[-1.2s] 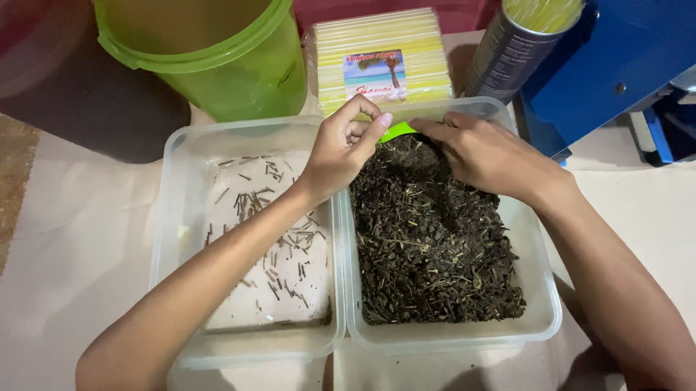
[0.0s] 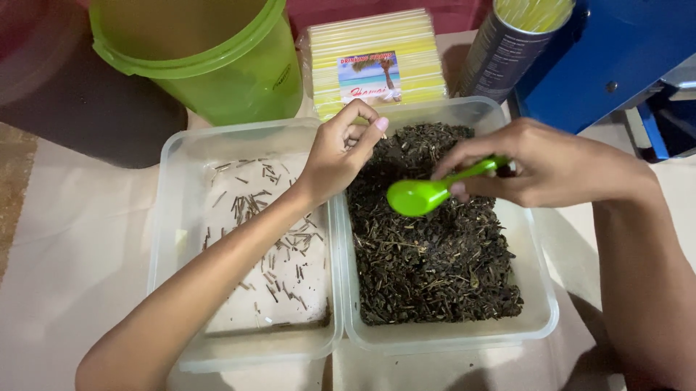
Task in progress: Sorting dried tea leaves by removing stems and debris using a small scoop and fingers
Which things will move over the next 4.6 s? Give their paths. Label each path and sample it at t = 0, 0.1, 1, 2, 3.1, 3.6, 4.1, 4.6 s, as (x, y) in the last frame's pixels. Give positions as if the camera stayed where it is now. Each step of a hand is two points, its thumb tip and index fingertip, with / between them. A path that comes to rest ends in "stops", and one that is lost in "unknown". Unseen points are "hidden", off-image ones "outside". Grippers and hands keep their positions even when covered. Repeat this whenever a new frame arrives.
small green plastic scoop: (433, 192) (438, 209) (427, 197) (438, 214) (436, 217) (421, 187) (448, 168) (463, 158)
left hand: (385, 124)/(376, 135) (387, 125)/(378, 136) (391, 131)/(387, 143) (387, 128)/(380, 142) (399, 150)/(405, 154) (387, 163)/(402, 169) (383, 168)/(401, 168) (397, 210)/(397, 188)
right hand: (461, 198)/(429, 184) (460, 215)/(433, 208) (440, 204)/(425, 190) (454, 218)/(440, 210) (453, 222)/(443, 217) (434, 192)/(422, 185) (470, 178)/(455, 164) (481, 170)/(476, 151)

